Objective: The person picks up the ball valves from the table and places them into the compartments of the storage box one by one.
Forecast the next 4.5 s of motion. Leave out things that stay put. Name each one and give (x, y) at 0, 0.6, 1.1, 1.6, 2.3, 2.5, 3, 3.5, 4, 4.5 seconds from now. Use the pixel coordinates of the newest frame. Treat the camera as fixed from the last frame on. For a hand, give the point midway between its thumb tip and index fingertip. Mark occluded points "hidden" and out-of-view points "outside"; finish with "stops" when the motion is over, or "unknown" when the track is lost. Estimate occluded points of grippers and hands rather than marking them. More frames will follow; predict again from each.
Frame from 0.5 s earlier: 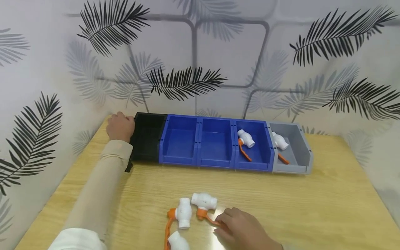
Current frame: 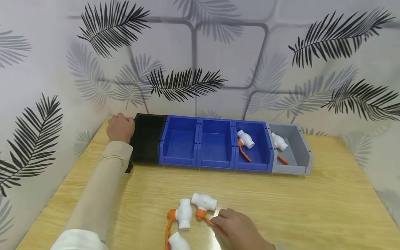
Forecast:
white ball valve with orange handle: (204, 206) (205, 207) (205, 205) (208, 203) (217, 179) (220, 168) (220, 151) (216, 142) (212, 140) (212, 139)
right hand: (212, 217) (214, 217) (215, 217) (216, 217) (222, 194) (223, 184) (220, 168) (215, 157) (211, 150) (210, 149)

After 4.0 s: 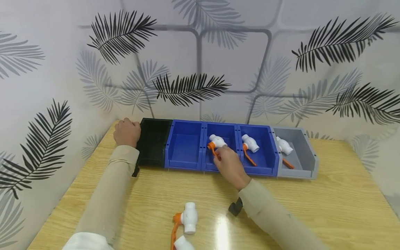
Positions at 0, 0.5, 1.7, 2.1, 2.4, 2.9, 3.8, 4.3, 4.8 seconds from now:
right hand: (215, 153) (214, 153) (216, 153) (217, 148) (238, 137) (282, 129) (305, 134) stops

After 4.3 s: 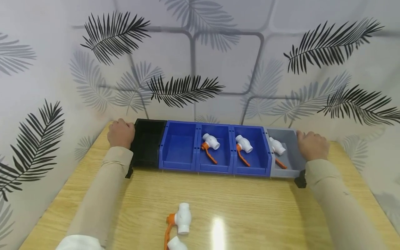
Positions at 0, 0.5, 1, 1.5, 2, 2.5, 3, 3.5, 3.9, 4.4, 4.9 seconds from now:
white ball valve with orange handle: (180, 219) (180, 219) (180, 219) (180, 219) (180, 219) (180, 218) (180, 218) (178, 216) (176, 210) (173, 204) (171, 193)
left hand: (132, 126) (135, 124) (150, 131) (166, 195) (170, 232) (172, 234) (172, 240) (173, 237) (170, 229) (171, 221) (171, 211)

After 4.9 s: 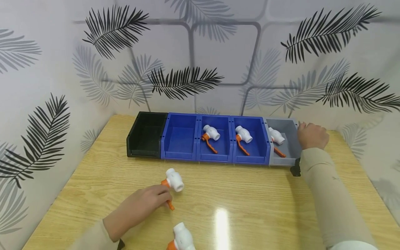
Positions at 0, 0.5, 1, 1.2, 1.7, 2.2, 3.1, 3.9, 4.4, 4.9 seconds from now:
white ball valve with orange handle: (173, 181) (180, 156) (181, 140) (180, 134) stops
left hand: (173, 198) (179, 176) (182, 158) (183, 150) (184, 142) (184, 141) (183, 142) (183, 143) (194, 153) (190, 193)

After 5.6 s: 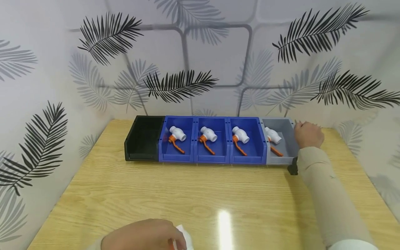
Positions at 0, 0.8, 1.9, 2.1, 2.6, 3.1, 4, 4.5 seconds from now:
white ball valve with orange handle: (184, 240) (182, 239) (190, 225) (190, 222) (190, 218) (189, 214) (179, 190) (156, 154)
left hand: (182, 246) outside (182, 245) (185, 240) (187, 238) (189, 232) (177, 206) (159, 175)

